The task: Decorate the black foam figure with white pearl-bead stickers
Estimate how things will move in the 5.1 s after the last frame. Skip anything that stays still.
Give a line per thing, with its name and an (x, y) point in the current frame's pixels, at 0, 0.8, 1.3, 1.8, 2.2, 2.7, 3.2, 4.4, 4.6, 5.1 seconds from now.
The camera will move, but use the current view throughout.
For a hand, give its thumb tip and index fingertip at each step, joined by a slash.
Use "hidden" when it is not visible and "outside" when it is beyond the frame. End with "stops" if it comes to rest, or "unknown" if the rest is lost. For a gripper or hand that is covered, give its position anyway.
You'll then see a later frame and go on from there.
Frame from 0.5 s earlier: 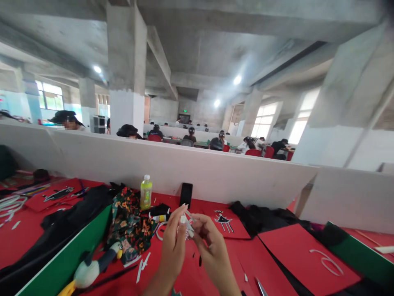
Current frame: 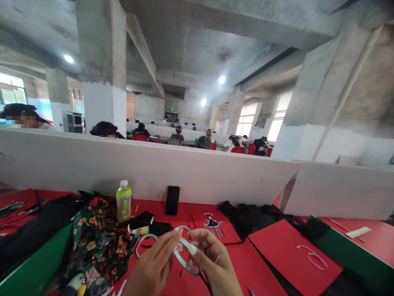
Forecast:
white tape roll: (187, 256) (164, 236) (161, 238) (173, 234) (171, 237) (167, 238) (167, 232) (172, 224) (181, 224) (183, 233)
small piece of white tape: hidden hidden hidden hidden hidden hidden hidden (178, 241) (196, 283) (173, 249)
left hand: (169, 252)/(182, 235) (158, 231)/(160, 228) (154, 229)/(159, 216) (173, 244)/(179, 232) (173, 239)/(174, 241) (165, 234)/(169, 236) (168, 236)/(171, 238) (169, 248)/(180, 245) (185, 273)/(197, 277) (168, 251)/(173, 251)
right hand: (193, 246)/(190, 236) (170, 234)/(168, 231) (172, 237)/(169, 229) (176, 241)/(176, 225) (176, 245)/(179, 226) (165, 241)/(165, 244) (172, 236)/(170, 237) (176, 234)/(173, 225) (182, 229)/(179, 221) (186, 230)/(185, 230)

